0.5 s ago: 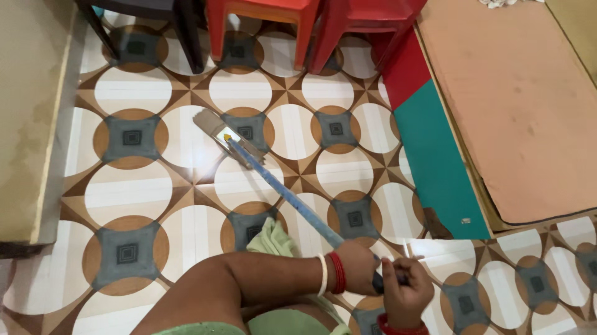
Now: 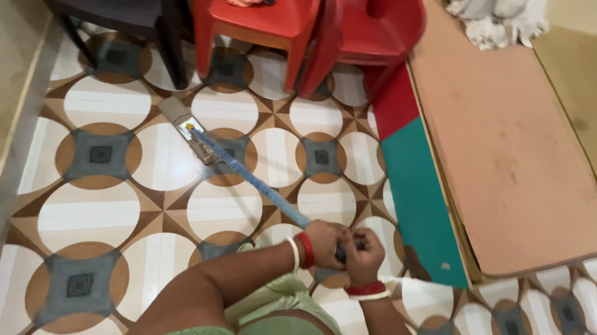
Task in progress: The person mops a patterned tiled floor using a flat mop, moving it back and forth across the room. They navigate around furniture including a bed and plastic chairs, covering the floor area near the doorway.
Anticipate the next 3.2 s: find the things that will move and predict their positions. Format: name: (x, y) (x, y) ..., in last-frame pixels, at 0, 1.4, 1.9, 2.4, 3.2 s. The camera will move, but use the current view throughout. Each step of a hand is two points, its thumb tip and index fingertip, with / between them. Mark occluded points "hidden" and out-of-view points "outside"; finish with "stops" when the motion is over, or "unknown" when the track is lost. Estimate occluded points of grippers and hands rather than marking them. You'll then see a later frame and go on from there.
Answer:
flat mop with blue handle: (254, 181) (262, 218) (178, 198) (100, 182) outside
left hand: (347, 270)/(339, 247) (323, 205)/(304, 206) (244, 221)/(236, 204) (193, 248)/(200, 232) outside
right hand: (345, 231)/(350, 237) (371, 256)/(371, 230) (232, 125)/(232, 120) (47, 116)/(59, 111) outside

